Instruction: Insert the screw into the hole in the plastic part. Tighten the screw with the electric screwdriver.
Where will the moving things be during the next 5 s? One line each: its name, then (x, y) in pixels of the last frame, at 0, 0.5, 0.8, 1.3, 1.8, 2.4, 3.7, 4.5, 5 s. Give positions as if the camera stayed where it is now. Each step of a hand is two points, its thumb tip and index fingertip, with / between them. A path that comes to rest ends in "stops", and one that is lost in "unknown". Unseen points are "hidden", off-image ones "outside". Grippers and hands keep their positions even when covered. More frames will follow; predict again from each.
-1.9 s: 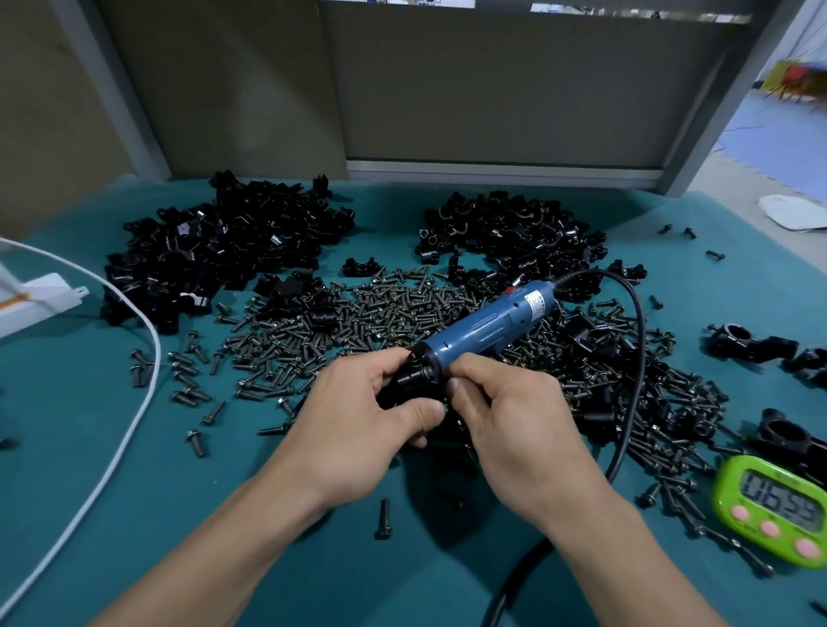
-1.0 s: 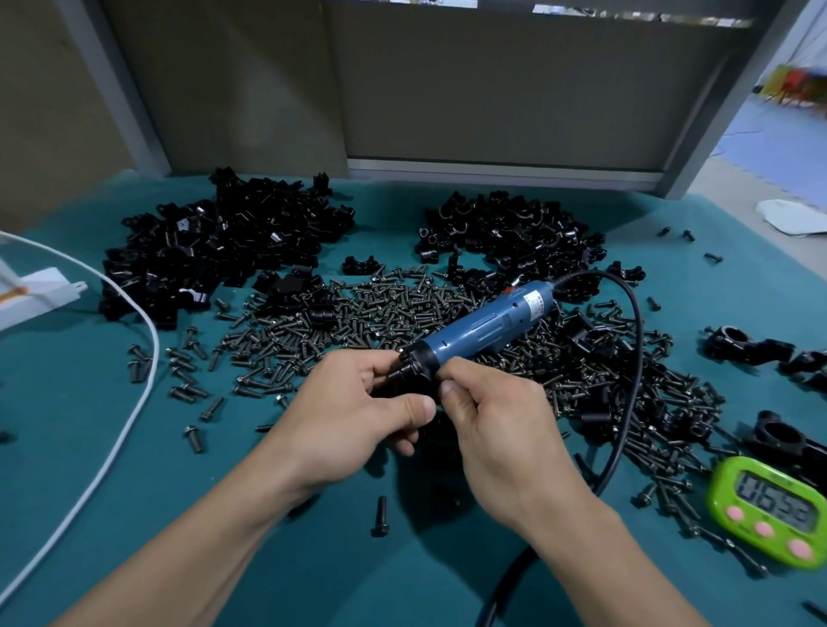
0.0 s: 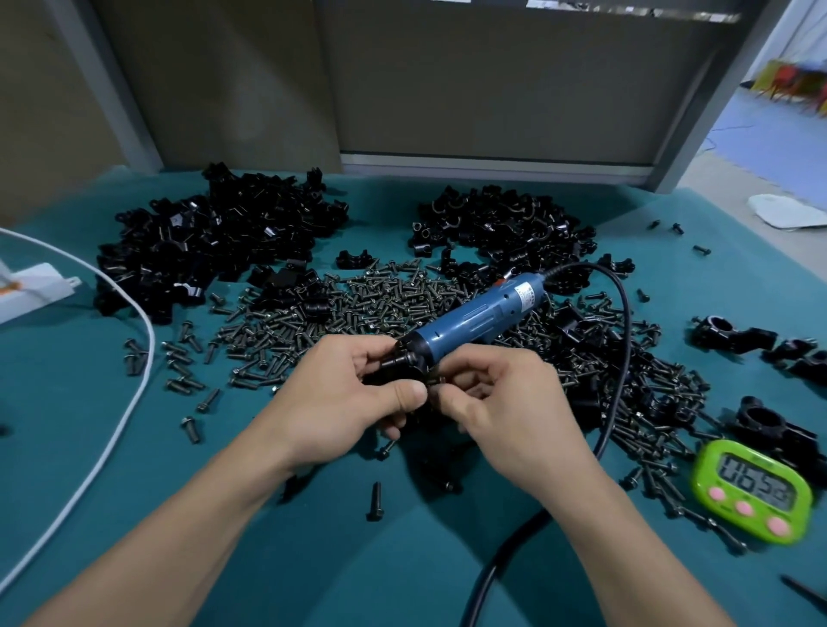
blue electric screwdriver: (465, 323) (465, 323) (465, 323) (465, 323) (465, 323) (465, 323) (540, 277) (536, 240) (520, 254)
black plastic clamp: (398, 370) (397, 382) (397, 366) (397, 379) (397, 374) (390, 373) (343, 337) (356, 337) (350, 340)
metal screw: (432, 379) (421, 382) (426, 368) (427, 376) (430, 373) (423, 371) hidden (384, 338) (373, 335)
left hand: (416, 393)/(428, 386) (419, 417)/(433, 371) (421, 398)/(427, 373) (429, 422)/(432, 364) (425, 398)/(431, 380) (418, 403)/(421, 394) (377, 350)/(354, 359) (392, 348)/(354, 363) (386, 352)/(364, 352)
right hand: (435, 393)/(432, 388) (422, 370)/(439, 422) (433, 369)/(438, 381) (438, 361)/(457, 406) (439, 372)/(437, 392) (432, 370)/(441, 403) (517, 234)/(528, 247) (498, 223)/(521, 214) (480, 235)/(501, 237)

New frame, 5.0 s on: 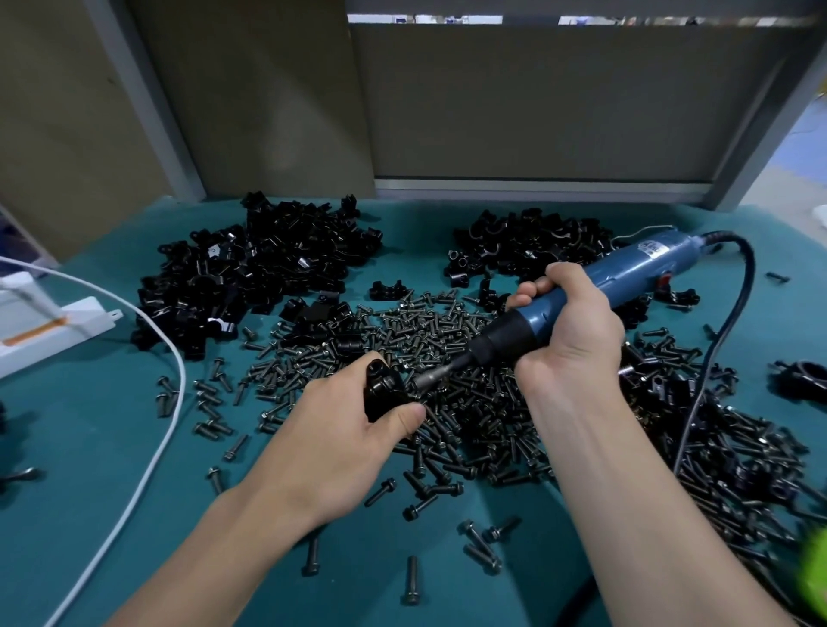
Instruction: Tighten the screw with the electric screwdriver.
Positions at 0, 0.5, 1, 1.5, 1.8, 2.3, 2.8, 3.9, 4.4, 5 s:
blue electric screwdriver: (575, 297) (580, 278) (581, 282) (594, 274) (561, 314) (532, 359) (553, 367) (536, 354) (556, 369) (598, 367)
black plastic clamp: (384, 390) (377, 389) (379, 391) (370, 386) (348, 367) (346, 388) (362, 389) (351, 383) (353, 385) (369, 396)
left hand: (423, 406)/(398, 404) (416, 402)/(372, 417) (414, 403)/(379, 417) (412, 405)/(377, 419) (391, 356)/(358, 393) (379, 407)/(376, 401) (394, 408)/(391, 406) (381, 402)/(379, 398) (381, 400)/(379, 405) (399, 425)/(398, 410)
right hand: (526, 273)/(550, 274) (525, 259)/(556, 260) (524, 263)/(554, 262) (547, 249)/(563, 233) (585, 263)/(545, 279) (567, 298)/(507, 315) (607, 299)/(533, 320) (567, 305)/(523, 306) (600, 294)/(537, 316) (589, 306)/(589, 309)

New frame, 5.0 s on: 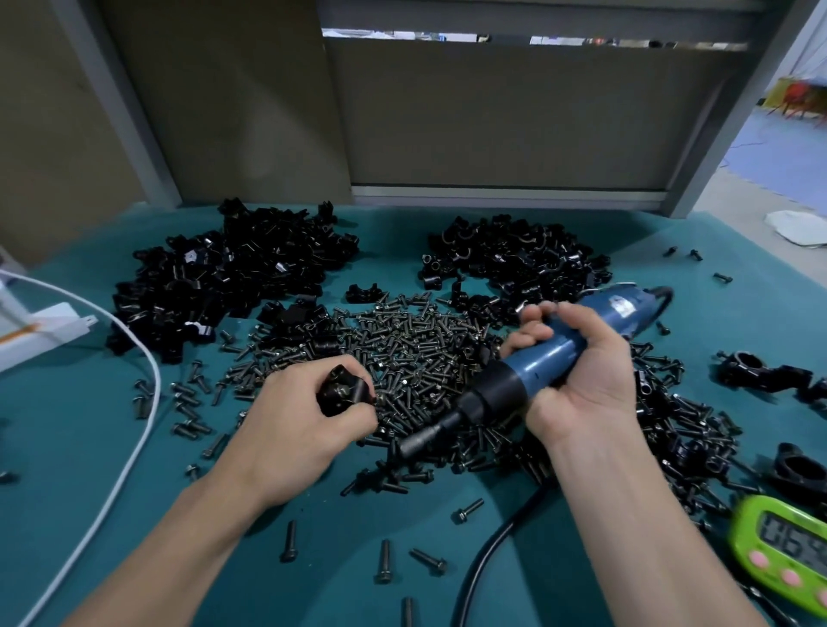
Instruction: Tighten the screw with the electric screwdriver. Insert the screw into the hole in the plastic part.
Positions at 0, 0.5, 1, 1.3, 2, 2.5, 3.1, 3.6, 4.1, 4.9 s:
blue electric screwdriver: (549, 358) (566, 355) (567, 351) (568, 352) (583, 347) (511, 341) (477, 371) stops
black plastic clamp: (341, 390) (362, 410) (364, 409) (362, 406) (332, 389) (327, 383) (324, 377) (305, 366) (325, 371) (259, 338)
metal screw: hidden hidden hidden hidden hidden hidden hidden (389, 377) (391, 377) (448, 345)
left hand: (370, 417)/(369, 404) (408, 435)/(365, 428) (398, 423)/(366, 421) (397, 423)/(362, 422) (356, 401)/(336, 391) (349, 400)/(347, 377) (356, 408)/(320, 411) (338, 393)/(326, 400) (375, 409)/(372, 377) (298, 344)/(295, 320)
right hand: (542, 304)/(543, 306) (554, 313)/(563, 313) (544, 311)/(561, 314) (548, 311)/(567, 315) (559, 313)/(577, 309) (495, 314)/(508, 313) (402, 358)/(392, 352) (396, 377)/(388, 372) (392, 397)/(389, 370) (449, 332)/(449, 321)

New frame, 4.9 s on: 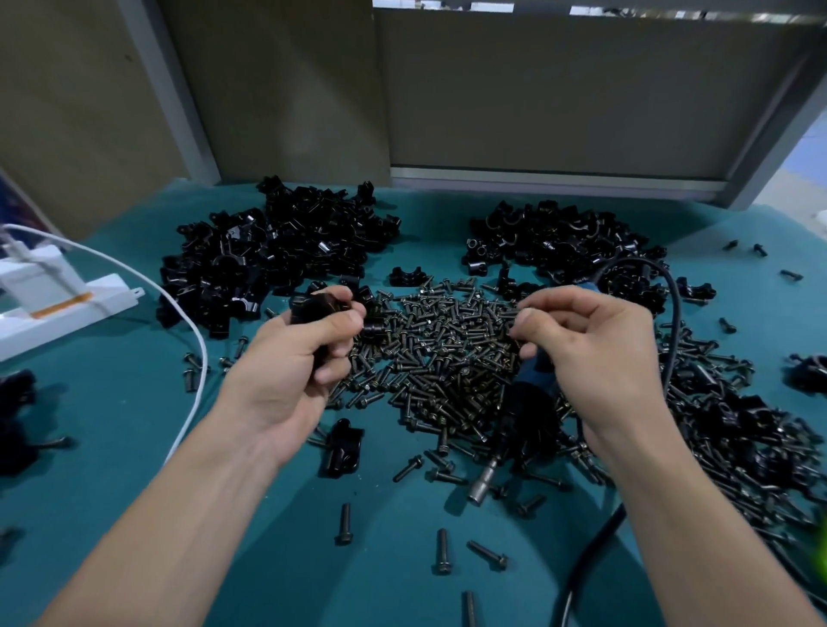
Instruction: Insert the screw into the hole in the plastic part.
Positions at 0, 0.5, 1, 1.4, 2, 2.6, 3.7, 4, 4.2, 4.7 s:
black plastic clamp: (318, 314) (281, 323) (252, 331) (246, 329) (255, 328) (329, 323) (371, 344) (383, 355) stops
metal screw: (513, 331) hidden hidden hidden (378, 378) (388, 355) (411, 348) (408, 348) hidden hidden
left hand: (359, 322)/(353, 298) (303, 302)/(303, 299) (262, 301)/(256, 298) (259, 303)/(253, 298) (270, 303)/(262, 295) (357, 356)/(355, 319) (408, 385)/(402, 352) (415, 394)/(406, 359) (416, 390)/(407, 351) (423, 384)/(418, 352)
right hand: (513, 318)/(517, 305) (415, 393)/(410, 399) (368, 367)/(361, 374) (331, 401)/(324, 400) (373, 390)/(366, 378) (399, 354)/(392, 351) (423, 344)/(425, 343) (413, 339)/(434, 376) (420, 334)/(429, 367) (429, 336)/(447, 379)

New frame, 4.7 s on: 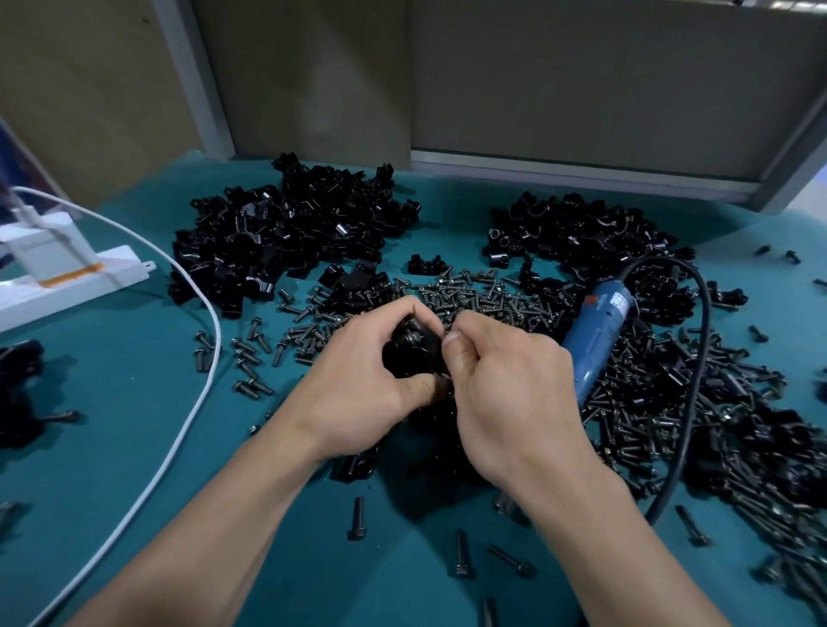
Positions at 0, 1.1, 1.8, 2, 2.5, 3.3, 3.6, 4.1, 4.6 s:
black plastic clamp: (413, 349) (426, 342) (425, 353) (414, 359) (413, 374) (413, 349) (417, 355) (421, 351) (417, 339)
left hand: (448, 380)/(444, 346) (450, 376)/(454, 351) (444, 393)/(457, 353) (425, 406)/(445, 348) (433, 414)/(444, 368) (434, 373)/(430, 364) (441, 395)/(441, 370) (454, 394)/(455, 355) (448, 371)/(442, 345)
right hand: (456, 329)/(475, 376) (464, 349)/(467, 371) (460, 355)/(473, 394) (444, 367)/(452, 404) (448, 389)/(456, 414) (446, 368)/(442, 378) (452, 360)/(454, 376) (453, 340)/(468, 376) (489, 326)/(499, 337)

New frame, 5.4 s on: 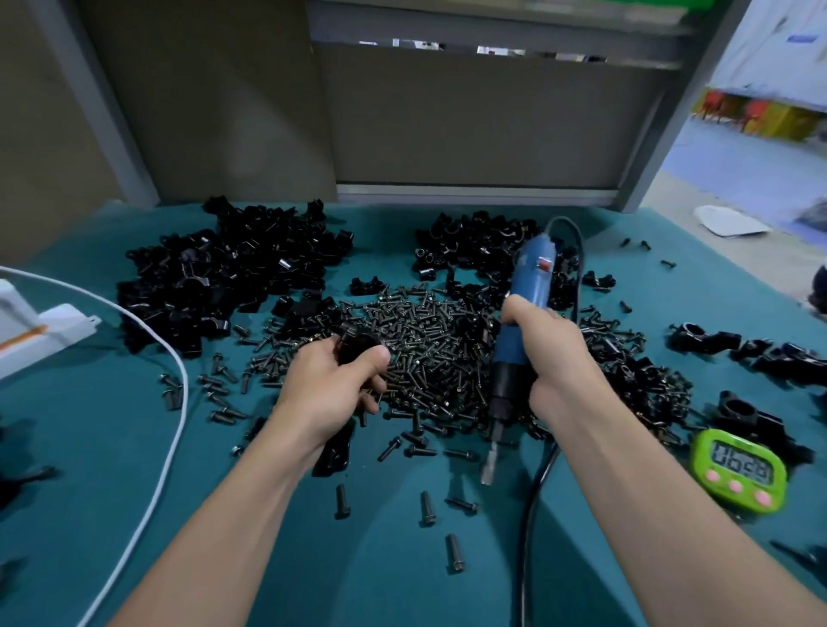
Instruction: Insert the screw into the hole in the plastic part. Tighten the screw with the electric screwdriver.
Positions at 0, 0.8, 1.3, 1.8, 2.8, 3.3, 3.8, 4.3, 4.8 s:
blue electric screwdriver: (518, 334) (513, 293) (549, 316) (563, 319) (558, 318) (553, 322) (552, 322) (547, 321) (562, 305)
black plastic clamp: (358, 349) (356, 349) (383, 359) (403, 382) (394, 382) stops
metal screw: hidden hidden hidden (429, 382) (417, 385) (412, 383) (411, 381) (410, 383) (415, 387)
left hand: (378, 354)/(377, 359) (378, 352)/(374, 356) (408, 369)/(398, 375) (427, 400)/(400, 404) (421, 400)/(403, 399) (419, 400)/(404, 400) (420, 398)/(402, 394) (419, 398)/(403, 395) (428, 397)/(396, 406)
right hand: (494, 320)/(503, 317) (546, 242)/(487, 255) (527, 283)/(539, 287) (539, 290)/(555, 288) (526, 295)/(547, 293) (522, 296)/(543, 294) (519, 297)/(539, 294) (516, 296)/(537, 293) (528, 289)/(542, 271)

